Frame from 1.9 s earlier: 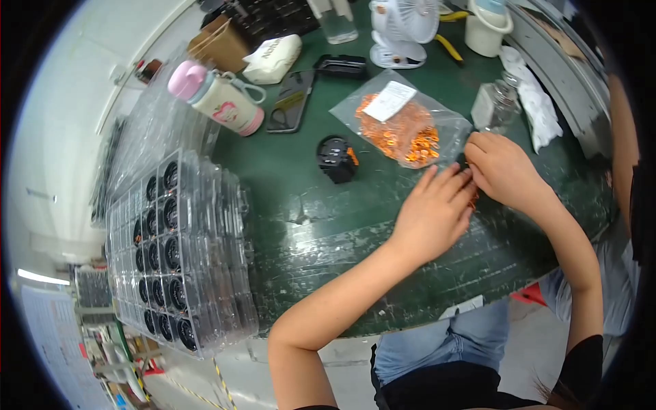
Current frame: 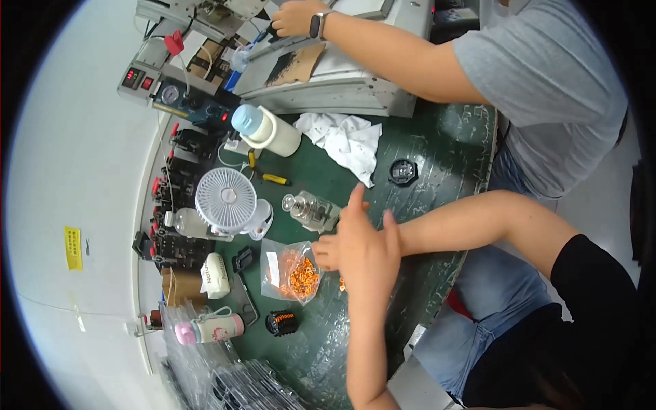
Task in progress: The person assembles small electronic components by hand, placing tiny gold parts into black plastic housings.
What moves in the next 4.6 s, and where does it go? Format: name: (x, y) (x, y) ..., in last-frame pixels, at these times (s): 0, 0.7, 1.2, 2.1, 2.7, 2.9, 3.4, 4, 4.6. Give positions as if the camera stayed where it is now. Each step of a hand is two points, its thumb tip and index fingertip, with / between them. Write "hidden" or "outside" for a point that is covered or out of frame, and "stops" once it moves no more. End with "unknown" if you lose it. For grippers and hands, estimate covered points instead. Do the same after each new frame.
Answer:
black round plastic housing: (403, 172) (334, 284) (313, 315) (322, 312) (321, 312) (321, 313) (322, 314) (246, 355) (266, 334)
tiny gold part: hidden hidden (322, 299) (326, 309) (329, 311) (330, 311) (331, 316) hidden hidden
left hand: (384, 218)/(359, 195) (317, 278)/(314, 271) (297, 305)/(303, 298) (308, 301)/(312, 296) (312, 300)/(313, 296) (312, 300)/(313, 296) (312, 302)/(316, 295) (244, 341)/(230, 340) (269, 322)/(249, 327)
right hand: (329, 275)/(321, 273) (334, 283)/(327, 278) (326, 299)/(323, 294) (332, 309)/(327, 306) (335, 311)/(332, 301) (336, 312)/(333, 301) (337, 313)/(332, 302) (315, 260)/(317, 255) (347, 295)/(329, 293)

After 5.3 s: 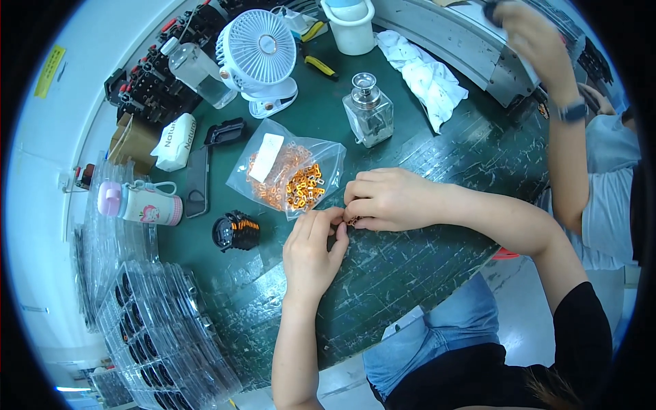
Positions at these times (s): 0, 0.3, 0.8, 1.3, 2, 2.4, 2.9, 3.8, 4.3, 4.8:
black round plastic housing: hidden (461, 154) (461, 154) (450, 162) (314, 216) (328, 218) stops
tiny gold part: hidden hidden hidden hidden hidden (353, 192) (340, 214) (340, 218) (344, 219) (344, 224)
left hand: (340, 226)/(339, 214) (337, 229)/(336, 217) (404, 230)/(413, 215) (442, 144)/(431, 141) (299, 204)/(304, 191) (314, 201)/(323, 192) (319, 200)/(326, 192) (319, 198)/(324, 193) (324, 199)/(327, 193) (332, 202)/(332, 197)
right hand: (361, 227)/(356, 216) (358, 228)/(353, 216) (349, 225)/(341, 209) (330, 249)/(324, 228) (357, 202)/(347, 195) (357, 191)/(346, 179) (351, 216)/(347, 208) (350, 221)/(345, 213) (350, 221)/(353, 211) (351, 225)/(353, 213)

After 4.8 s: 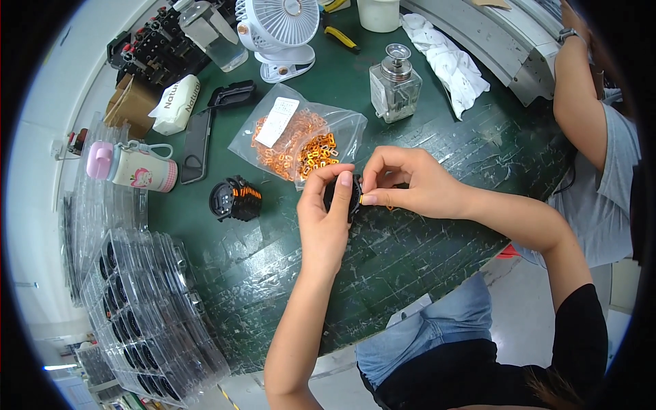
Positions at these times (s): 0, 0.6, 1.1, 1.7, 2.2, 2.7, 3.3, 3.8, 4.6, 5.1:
black round plastic housing: (344, 195) (350, 197) (282, 199) (187, 210) (205, 209) (236, 213) (188, 220) (208, 205) (220, 197) (219, 199)
tiny gold part: (361, 199) hidden hidden hidden (192, 213) hidden hidden hidden hidden hidden
left hand: (349, 173)/(348, 169) (379, 189)/(361, 174) (310, 177)/(267, 156) (197, 185)/(181, 179) (170, 198)/(207, 171) (201, 199)/(242, 185) (161, 214)/(182, 188) (212, 185)/(185, 188) (241, 205)/(207, 177) (240, 202)/(201, 177)
right hand: (368, 201)/(371, 187) (382, 141)/(374, 170) (385, 133)/(377, 164) (380, 135)/(370, 165) stops

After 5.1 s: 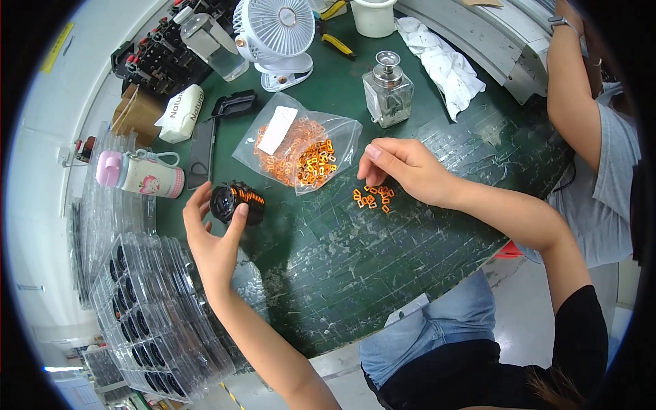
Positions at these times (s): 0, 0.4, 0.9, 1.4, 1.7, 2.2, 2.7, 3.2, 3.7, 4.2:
black round plastic housing: (232, 203) (232, 203) (260, 188) (358, 208) (357, 213) (357, 212) (224, 200) (233, 201) stops
black round plastic housing: (223, 204) (224, 202) (249, 189) (341, 210) (342, 214) (342, 213) (213, 201) (224, 202) stops
tiny gold part: hidden hidden (249, 186) (331, 194) (333, 195) (335, 195) hidden hidden hidden hidden
left hand: (244, 207)/(206, 183) (242, 204)/(197, 181) (262, 199)/(239, 176) (315, 206)/(353, 203) (308, 204)/(356, 206) (320, 204)/(355, 200) (230, 199)/(201, 192) (245, 201)/(207, 186) (336, 199)/(337, 183) (362, 210)/(362, 192)

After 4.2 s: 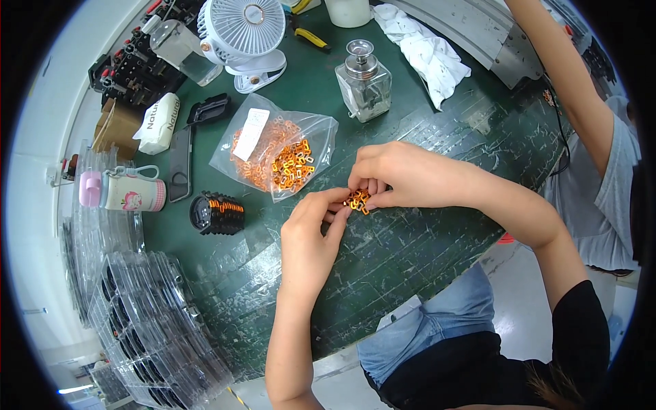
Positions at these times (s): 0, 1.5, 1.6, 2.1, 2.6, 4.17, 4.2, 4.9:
left hand: (345, 211)/(343, 193) (352, 221)/(343, 195) stops

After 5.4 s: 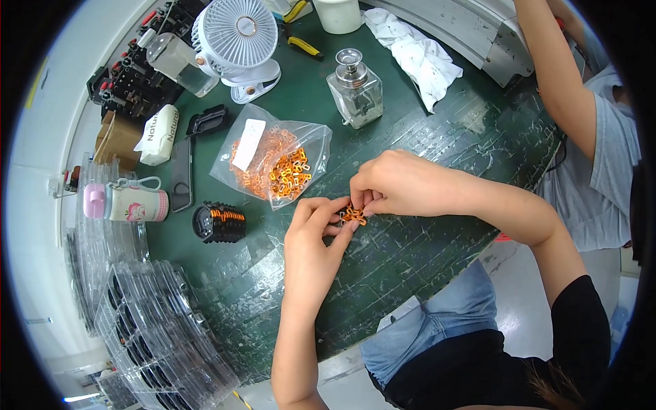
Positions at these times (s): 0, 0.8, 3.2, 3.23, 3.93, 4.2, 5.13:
left hand: (353, 226)/(345, 201) (345, 229)/(342, 210) (308, 192)/(310, 189) (308, 191)/(311, 188) (312, 190)/(311, 188) (311, 191)/(309, 188) (309, 196)/(302, 193)
right hand: (371, 211)/(367, 201) (365, 221)/(358, 202) (342, 205)/(338, 198) (342, 205)/(338, 198) (343, 209)/(340, 200) (344, 211)/(340, 202) (344, 217)/(344, 207)

